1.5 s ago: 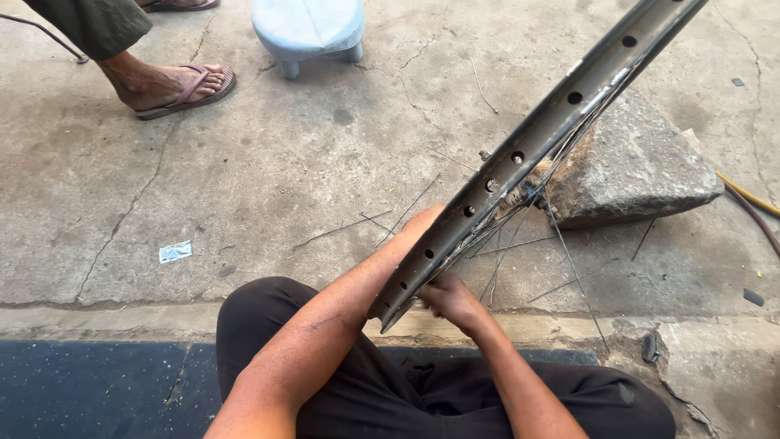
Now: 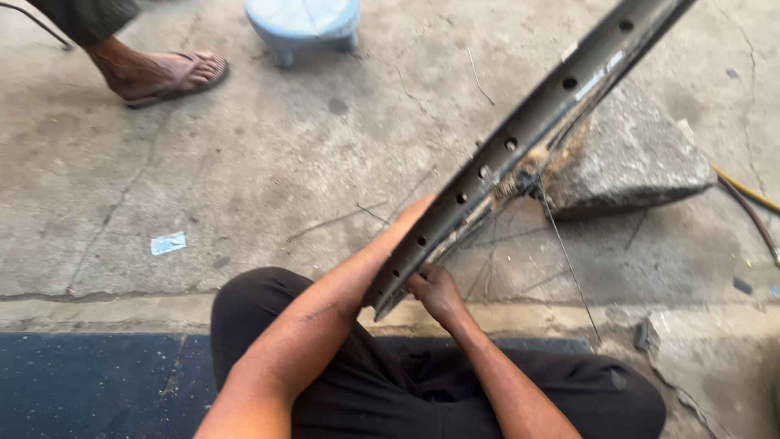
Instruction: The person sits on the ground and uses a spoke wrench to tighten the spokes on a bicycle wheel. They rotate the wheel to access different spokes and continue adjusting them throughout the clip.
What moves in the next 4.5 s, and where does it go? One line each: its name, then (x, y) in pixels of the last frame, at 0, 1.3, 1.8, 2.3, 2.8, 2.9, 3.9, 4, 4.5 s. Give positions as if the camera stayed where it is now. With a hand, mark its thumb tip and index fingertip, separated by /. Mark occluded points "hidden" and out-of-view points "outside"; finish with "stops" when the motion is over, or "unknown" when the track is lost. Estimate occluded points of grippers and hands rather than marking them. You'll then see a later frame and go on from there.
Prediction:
right hand: (406, 271)/(402, 276) (410, 275)/(415, 289) (408, 283)/(406, 283) (410, 278)/(409, 281) (410, 280)/(409, 276) (411, 281)/(410, 276) (433, 252)/(441, 264) (438, 247)/(446, 263) (411, 295)/(408, 281)

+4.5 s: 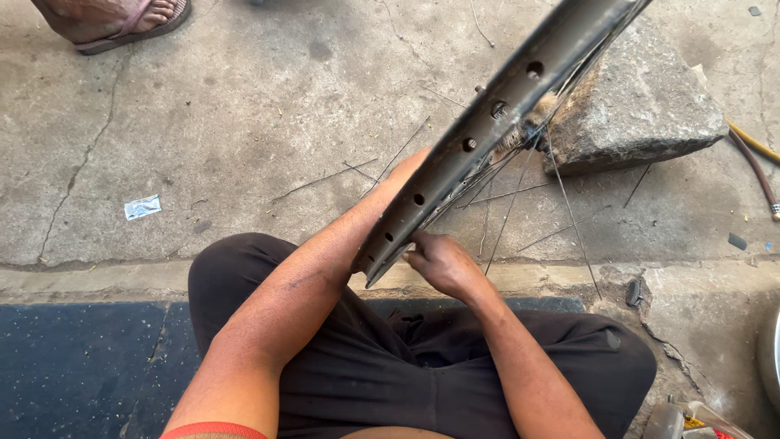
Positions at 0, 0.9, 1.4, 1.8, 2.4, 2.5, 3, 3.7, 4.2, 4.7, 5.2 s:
black spoked bicycle wheel: (514, 127) (508, 121) (512, 123) (511, 128) (503, 130) (504, 132) (511, 126) (505, 104) stops
small metal spoke wrench: (409, 248) (423, 239) (412, 235) (406, 240) (409, 236) (410, 235) (412, 231) (409, 220) (407, 221) stops
left hand: (457, 170)/(451, 170) (453, 181)/(441, 179) (456, 172)/(447, 172) (451, 161)/(455, 165) (449, 160)/(452, 166) (449, 157)/(455, 164) (453, 150)/(460, 156) (454, 165)/(442, 152) stops
right hand: (404, 255)/(401, 241) (426, 232)/(422, 224) (416, 228)/(411, 222) (411, 234)/(409, 230) (412, 235)/(416, 248) (407, 233)/(416, 245) (411, 238)/(408, 220) (398, 209)/(402, 201) (402, 208)/(419, 193) (403, 207)/(420, 191) (401, 210)/(421, 185)

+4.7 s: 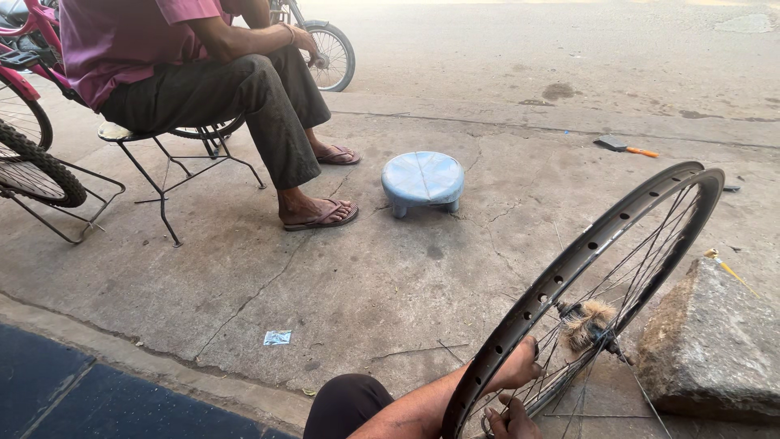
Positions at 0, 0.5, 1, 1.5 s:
left hand: (544, 374)/(527, 360) (540, 372)/(528, 359) (546, 374)/(531, 359) (515, 374)/(499, 355)
right hand: (485, 407)/(504, 395) (484, 409)/(507, 389) (492, 409)/(511, 380) (482, 427)/(478, 402)

